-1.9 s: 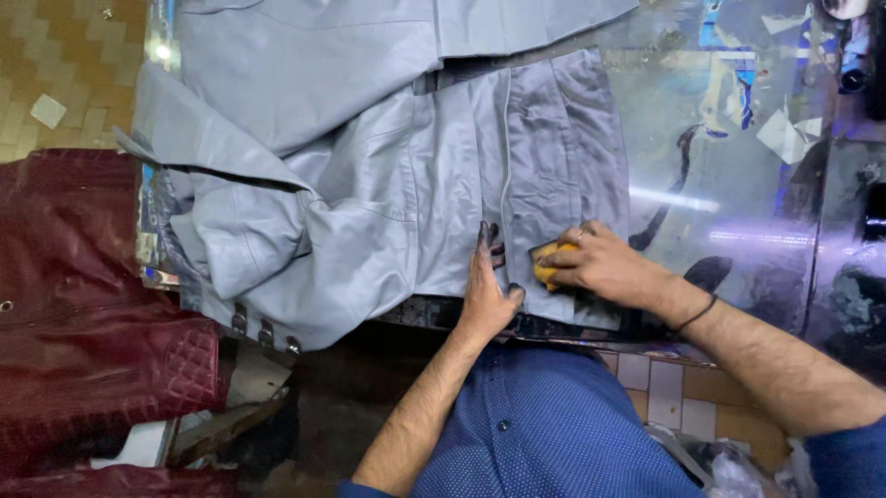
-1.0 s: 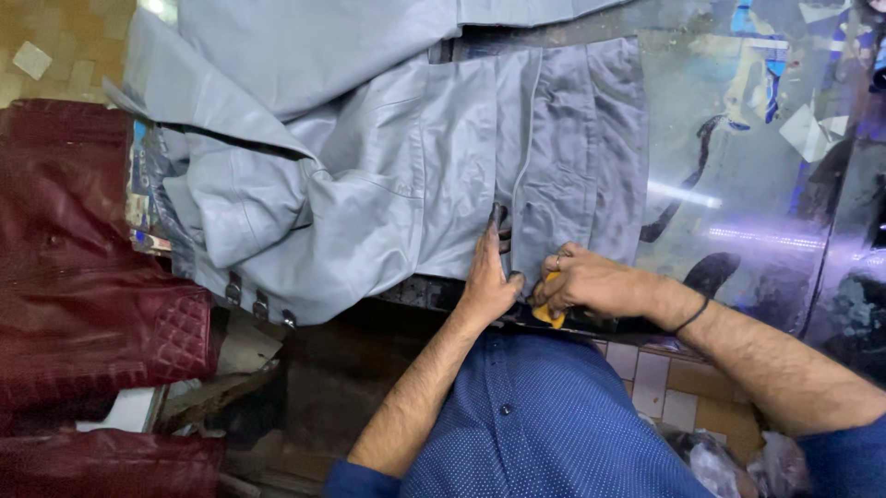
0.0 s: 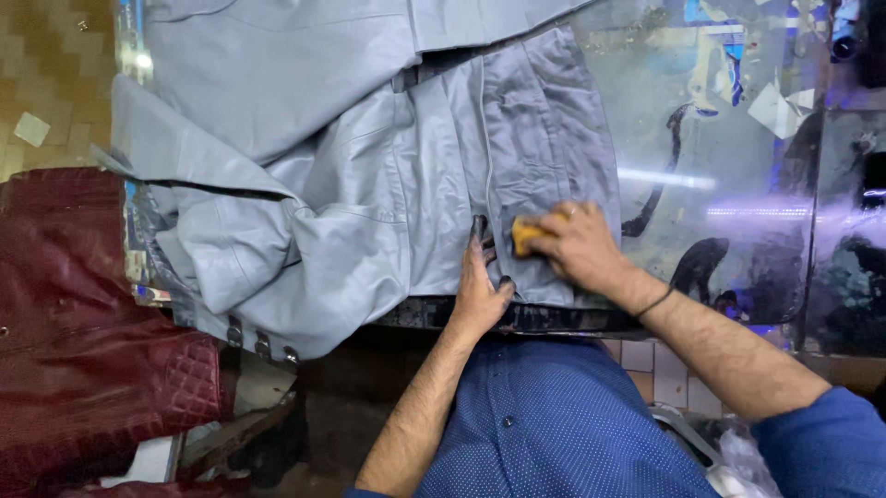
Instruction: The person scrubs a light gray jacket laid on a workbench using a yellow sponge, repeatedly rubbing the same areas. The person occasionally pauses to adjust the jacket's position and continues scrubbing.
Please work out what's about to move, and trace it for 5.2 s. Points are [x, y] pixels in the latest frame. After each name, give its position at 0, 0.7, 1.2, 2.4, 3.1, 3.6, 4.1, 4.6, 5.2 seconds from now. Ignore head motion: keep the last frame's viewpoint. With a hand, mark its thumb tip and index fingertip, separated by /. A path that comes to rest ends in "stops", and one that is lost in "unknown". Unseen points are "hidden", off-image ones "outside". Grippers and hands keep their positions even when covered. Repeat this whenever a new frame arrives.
yellow sponge with dark stain: [527, 235] [567, 198] [543, 175] [507, 283] [515, 290] [511, 259] [496, 186] [555, 181] [520, 36]
left hand: [510, 283]/[475, 229] [501, 280]/[464, 220] [492, 278]/[451, 218] [469, 239]/[459, 217] [471, 247]/[462, 224] [469, 254]/[462, 230] [439, 247]/[443, 220] [487, 261]/[470, 222] [492, 253]/[467, 217]
right hand: [546, 248]/[524, 237] [564, 229]/[544, 213] [537, 201]/[520, 196] [515, 278]/[490, 276] [528, 286]/[502, 286] [528, 281]/[495, 276] [496, 215]/[472, 202] [553, 215]/[530, 202] [520, 64]/[506, 53]

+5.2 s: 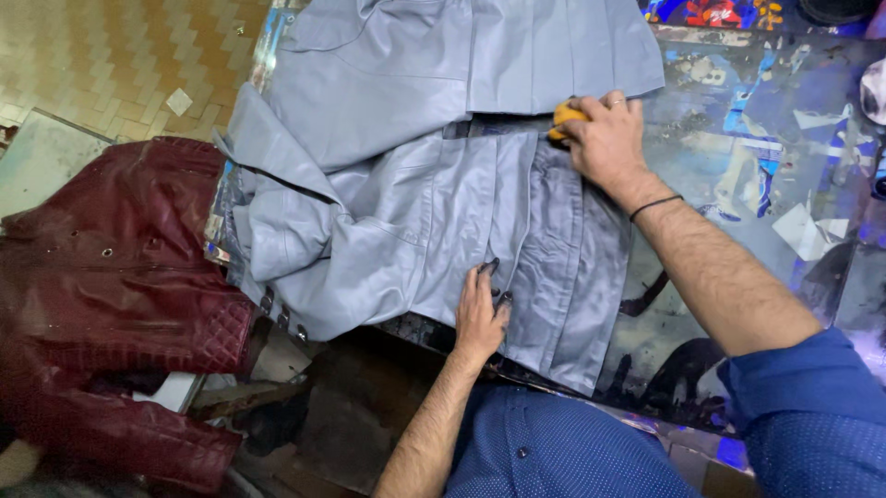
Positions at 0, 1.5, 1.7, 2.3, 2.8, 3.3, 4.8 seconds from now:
light gray leather jacket: [410, 180] [407, 167] [410, 168] [437, 159] [459, 152] [476, 138] [472, 140]
yellow sponge with dark stain: [566, 120] [841, 391] stops
left hand: [507, 301]/[491, 262] [506, 280]/[511, 247] [467, 219]/[463, 183] [470, 215]/[471, 163] [498, 216]/[513, 141] [521, 201]/[534, 128] [458, 302]/[493, 276]
right hand: [573, 139]/[562, 128] [713, 358]/[791, 350] [632, 350]/[689, 330] [654, 363]/[676, 361] [707, 356]/[732, 356] [731, 357]/[772, 361] [732, 358]/[758, 363]

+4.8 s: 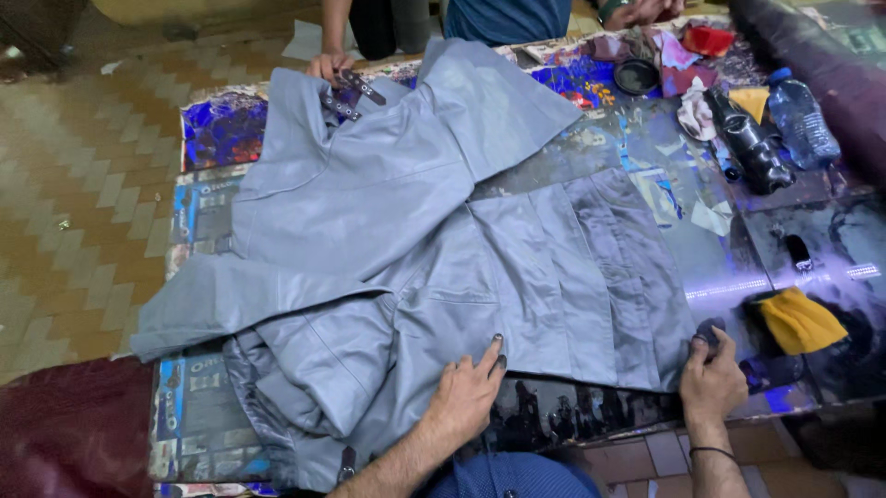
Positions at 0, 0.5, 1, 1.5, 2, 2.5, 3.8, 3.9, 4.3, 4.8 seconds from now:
left hand: [477, 402]/[497, 360] [495, 414]/[497, 368] [484, 299]/[471, 256] [471, 263]/[472, 241] [460, 227]/[469, 206] [467, 210]/[478, 191] [498, 304]/[489, 258] [499, 302]/[490, 256] [555, 298]/[540, 257] [497, 294]/[489, 258]
right hand: [698, 338]/[715, 333] [691, 337]/[721, 324] [498, 266]/[506, 223] [490, 270]/[503, 225] [499, 254]/[515, 215] [494, 254]/[514, 212] [527, 296]/[550, 249] [540, 325]/[563, 278] [540, 349]/[561, 298] [534, 364]/[541, 307]

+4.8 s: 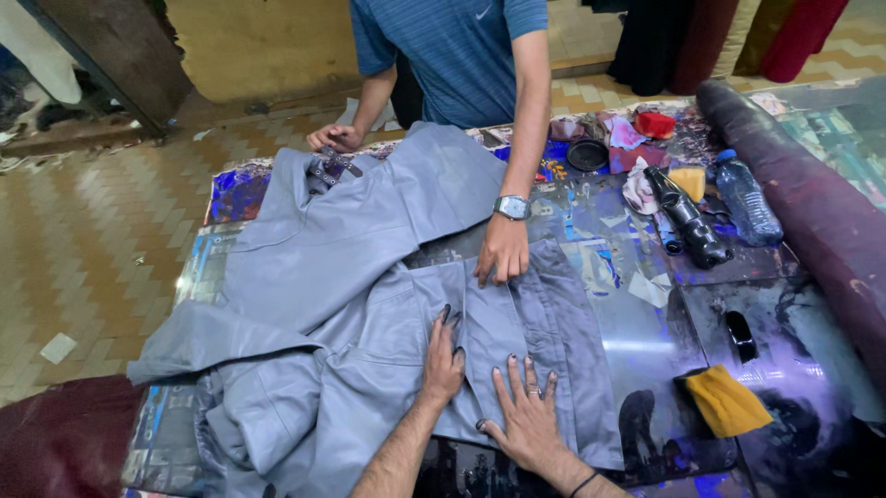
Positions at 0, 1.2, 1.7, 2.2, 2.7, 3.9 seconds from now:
yellow sponge with dark stain: [724, 401] [737, 388] [810, 401] [763, 370] [786, 405] [759, 379]
left hand: [459, 352]/[454, 316] [464, 360]/[463, 332] [464, 366]/[466, 337] [465, 365]/[469, 336] [465, 363]/[466, 335] [471, 352]/[456, 321]
right hand: [482, 424]/[496, 368] [727, 402]/[742, 377] [785, 425]/[789, 404] [762, 379]/[766, 373] [784, 419]/[784, 406] [769, 404]/[762, 385]

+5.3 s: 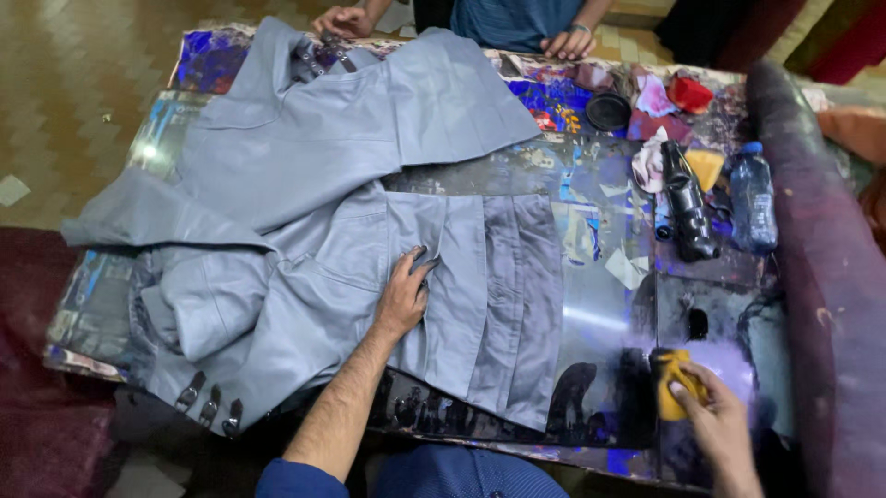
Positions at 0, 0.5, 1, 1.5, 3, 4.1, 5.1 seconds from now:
light gray leather jacket: [332, 221] [338, 228] [345, 231] [348, 235] [338, 219] [333, 226] [333, 228]
yellow sponge with dark stain: [674, 382] [536, 207] [512, 187] [534, 220] [453, 217] [430, 217] [426, 233]
left hand: [423, 289]/[433, 260] [491, 290]/[499, 259] [448, 249]/[426, 218] [479, 293]/[467, 258] [463, 296]/[436, 265] [443, 303]/[421, 283] [440, 311]/[424, 294]
right hand: [671, 384]/[676, 362] [551, 210]/[536, 193] [528, 178]/[505, 164] [549, 213]/[553, 191] [459, 239]/[442, 226] [428, 239]/[422, 225] [441, 234]/[428, 223]

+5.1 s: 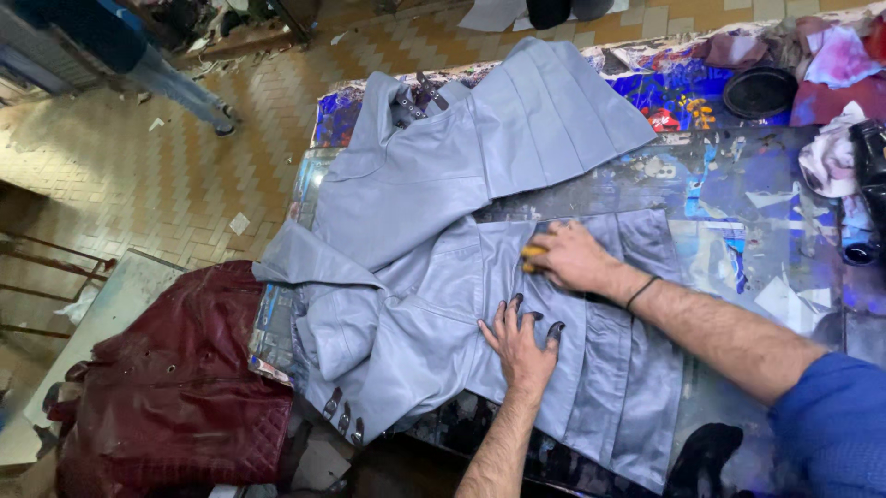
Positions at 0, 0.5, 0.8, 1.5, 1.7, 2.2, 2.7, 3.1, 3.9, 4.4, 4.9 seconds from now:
yellow sponge with dark stain: [534, 255] [560, 276] [537, 271] [549, 242] [525, 281] [526, 235] [508, 272] [517, 245] [520, 264] [542, 340] [533, 264]
left hand: [555, 337]/[536, 319] [561, 351]/[551, 328] [563, 347]/[535, 320] [518, 297]/[506, 270] [514, 298]/[480, 265] [509, 305]/[474, 271] [505, 306]/[472, 271] [514, 313]/[471, 270] [520, 357]/[467, 321] [547, 385]/[522, 353] [556, 372]/[519, 352]
right hand: [551, 255]/[537, 244] [583, 287]/[566, 274] [565, 267]/[542, 253] [547, 274]/[540, 261] [540, 292]/[526, 281] [526, 261]/[519, 247] [520, 276]/[507, 264] [522, 265]/[511, 252] [532, 296]/[513, 285] [565, 330]/[540, 320] [541, 293]/[529, 281]

